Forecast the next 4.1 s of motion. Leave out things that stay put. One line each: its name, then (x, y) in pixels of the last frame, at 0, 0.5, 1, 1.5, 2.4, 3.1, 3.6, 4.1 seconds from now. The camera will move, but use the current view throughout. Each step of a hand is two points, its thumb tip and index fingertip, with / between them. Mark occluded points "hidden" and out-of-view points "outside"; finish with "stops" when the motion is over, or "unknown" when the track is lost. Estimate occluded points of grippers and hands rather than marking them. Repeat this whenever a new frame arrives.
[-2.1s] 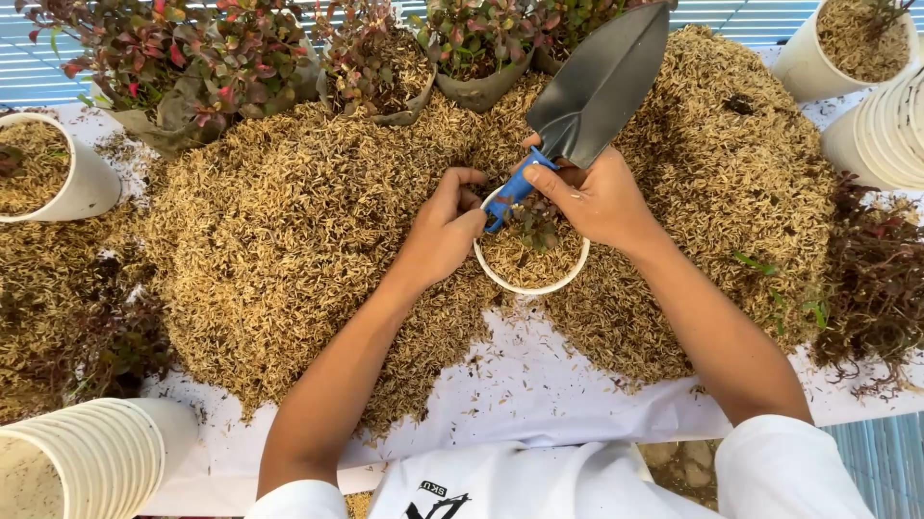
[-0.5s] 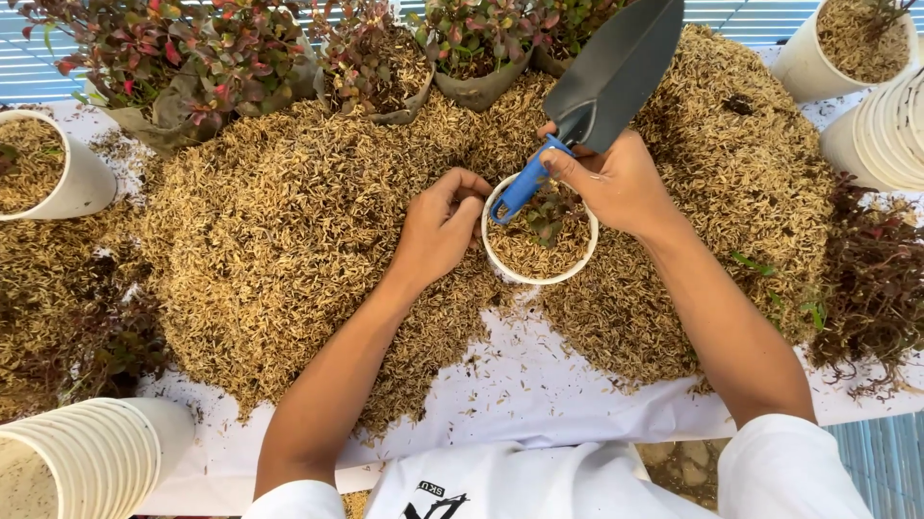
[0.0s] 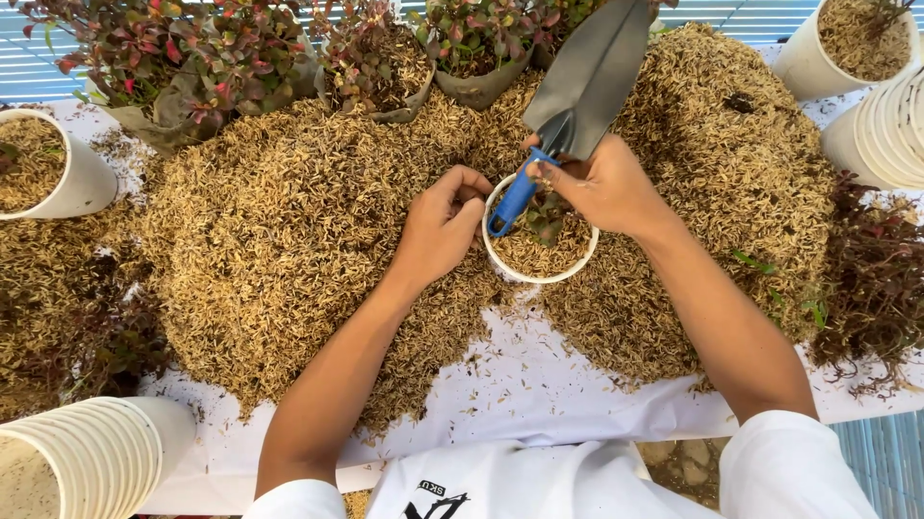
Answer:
black garden trowel with blue handle: (570, 112) (700, 109) (680, 159) (645, 162) (643, 175) (674, 157) (658, 166) (678, 187)
white plastic pot with seedling: (540, 229) (536, 233) (535, 240) (533, 247) stops
left hand: (474, 208)/(488, 196) (484, 219)/(491, 201) (484, 226)/(490, 216) (489, 223)/(487, 221) (495, 202)/(514, 190) (482, 223)/(506, 208) (485, 221)/(509, 208) (491, 226)/(499, 223)
right hand: (532, 158)/(521, 152) (634, 130)/(631, 119) (611, 187)/(617, 161) (585, 193)/(595, 153) (584, 198)/(592, 162) (599, 191)/(602, 153) (596, 190)/(599, 153) (610, 207)/(615, 170)

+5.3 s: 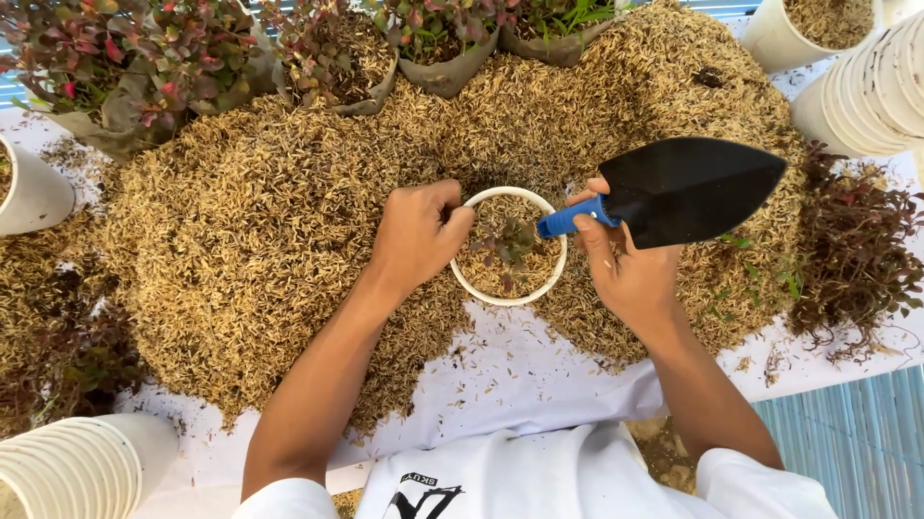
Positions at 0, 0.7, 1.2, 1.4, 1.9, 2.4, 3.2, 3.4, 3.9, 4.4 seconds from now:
black garden trowel with blue handle: (647, 199) (620, 166) (639, 189) (657, 201) (629, 204) (642, 217) (644, 211) (664, 218) (677, 241) (648, 261)
left hand: (460, 213)/(456, 237) (470, 201)/(478, 196) (469, 215)/(482, 201) (465, 214)/(493, 195) (459, 217)/(494, 198) (474, 197)/(489, 192) (466, 217)/(489, 206) (457, 207)/(500, 181) (472, 203)/(504, 193) (475, 203)/(505, 192)
right hand: (580, 217)/(588, 182) (560, 191)/(561, 155) (575, 209)/(581, 174) (589, 217)/(596, 183) (566, 222)/(574, 187) (576, 230)/(586, 195) (582, 229)/(589, 192) (588, 229)/(595, 194) (598, 259)/(606, 225) (570, 284)/(576, 251)

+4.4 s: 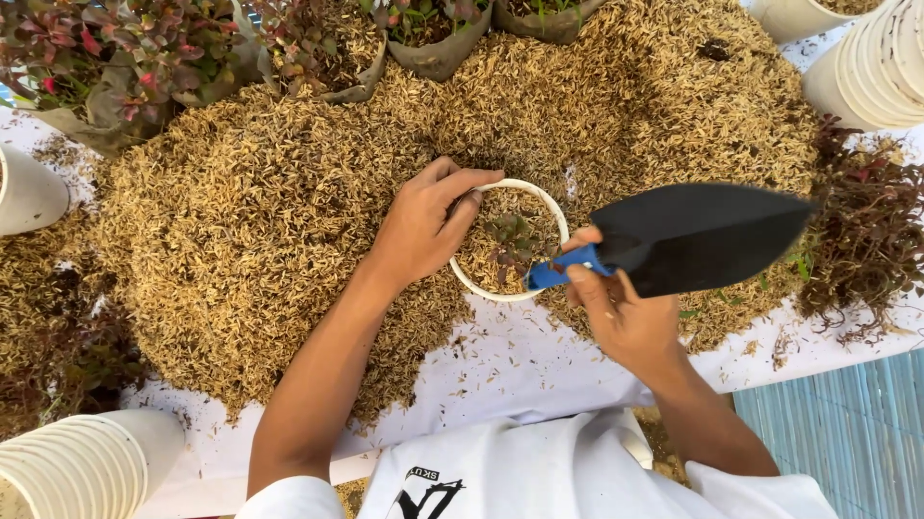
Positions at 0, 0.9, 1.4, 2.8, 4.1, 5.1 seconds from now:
black garden trowel with blue handle: (650, 247) (623, 246) (656, 234) (570, 181) (598, 207) (614, 219)
white plastic pot with seedling: (508, 239) (506, 240) (506, 240) (506, 240) (498, 222) (499, 226)
left hand: (470, 191)/(501, 178) (470, 191)/(498, 177) (471, 187)/(497, 172) (473, 192)/(497, 176) (457, 187)/(477, 162) (464, 179)/(482, 157)
right hand: (569, 272)/(575, 238) (552, 266)/(551, 239) (577, 259)/(578, 223) (587, 203)/(572, 199) (630, 233)/(609, 236) (642, 249)/(625, 256)

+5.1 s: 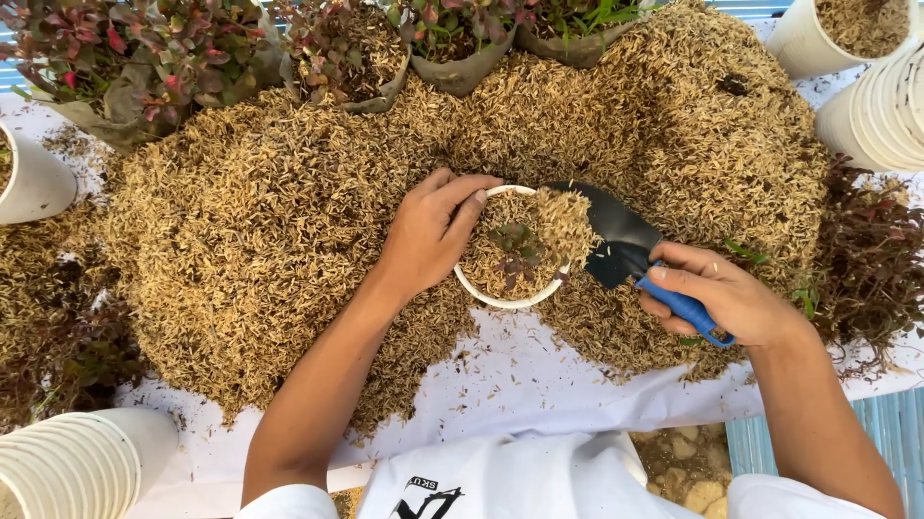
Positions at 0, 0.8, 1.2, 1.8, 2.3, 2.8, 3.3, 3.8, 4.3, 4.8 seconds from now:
black garden trowel with blue handle: (625, 247) (625, 252) (623, 253) (612, 252) (601, 260) (605, 253) (634, 232) (593, 244) (585, 193) (588, 194)
left hand: (479, 198)/(498, 178) (472, 213)/(499, 204) (468, 214)/(479, 223) (467, 217)/(475, 222) (470, 215)/(480, 222) (473, 213)/(483, 220) (486, 202)/(493, 210) (486, 203)/(493, 209) (483, 205)/(491, 210) (478, 205)/(494, 203)
right hand: (652, 279)/(634, 284) (652, 290)/(636, 297) (650, 293)/(639, 301) (631, 287)/(633, 305) (622, 295)/(614, 302) (624, 292)/(604, 278) (655, 265)/(621, 255) (605, 271)/(584, 278) (599, 216)/(580, 221) (606, 215)/(581, 214)

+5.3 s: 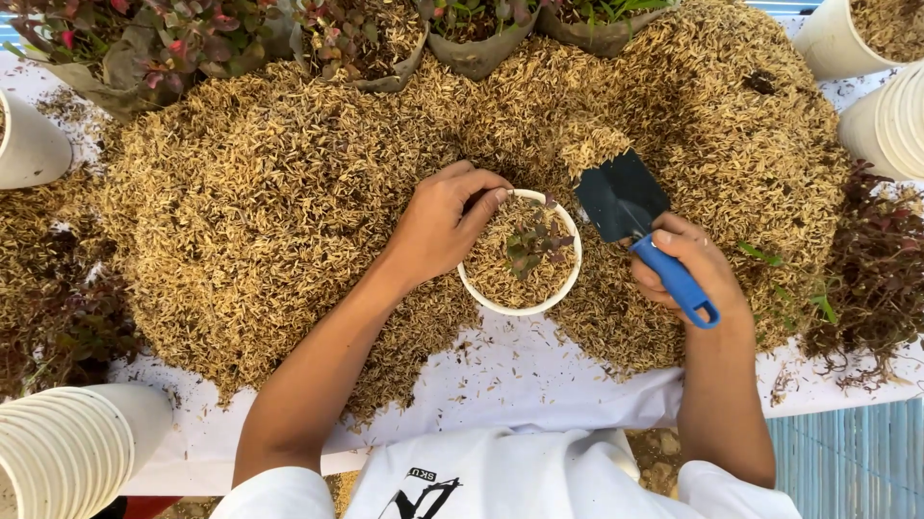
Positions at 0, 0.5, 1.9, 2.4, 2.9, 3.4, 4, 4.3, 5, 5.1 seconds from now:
black garden trowel with blue handle: (628, 206) (647, 191) (612, 228) (638, 240) (637, 253) (640, 249) (640, 235) (637, 234) (638, 217) (620, 228)
white plastic pot with seedling: (520, 252) (525, 214) stops
left hand: (495, 191)/(509, 192) (479, 171)/(490, 173) (479, 164)/(502, 146) (484, 157)/(502, 143) (491, 161)/(510, 151) (486, 173)/(501, 173) (479, 166)/(494, 167) (500, 160)/(510, 146) stops
right hand: (654, 231)/(643, 232) (685, 214)/(660, 212) (637, 256)/(615, 264) (668, 263)/(655, 283) (670, 276)/(660, 296) (678, 271)/(657, 285) (671, 263)/(651, 273) (666, 263)/(640, 266) (662, 248)/(637, 238) (647, 258)/(626, 256)

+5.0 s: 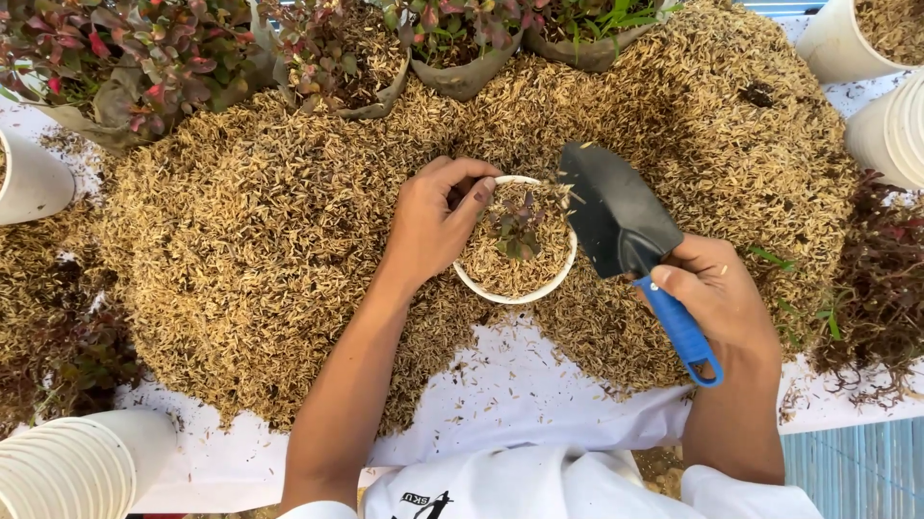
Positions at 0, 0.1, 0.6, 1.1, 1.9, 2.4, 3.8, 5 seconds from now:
black garden trowel with blue handle: (631, 241) (612, 252) (624, 237) (614, 244) (618, 229) (601, 208) (582, 212) (647, 177)
left hand: (488, 185)/(500, 173) (488, 186)/(501, 176) (484, 185)/(496, 177) (485, 184)/(502, 169) (485, 184)/(502, 174) (485, 178)/(502, 175) (464, 186)/(494, 177) (480, 184)/(495, 176)
right hand: (655, 273)/(631, 262) (641, 284)/(620, 280) (648, 269)/(632, 272) (643, 276)/(630, 280) (641, 265)/(633, 273) (616, 244)/(608, 248) (597, 250)/(586, 249) (580, 205)/(589, 159)

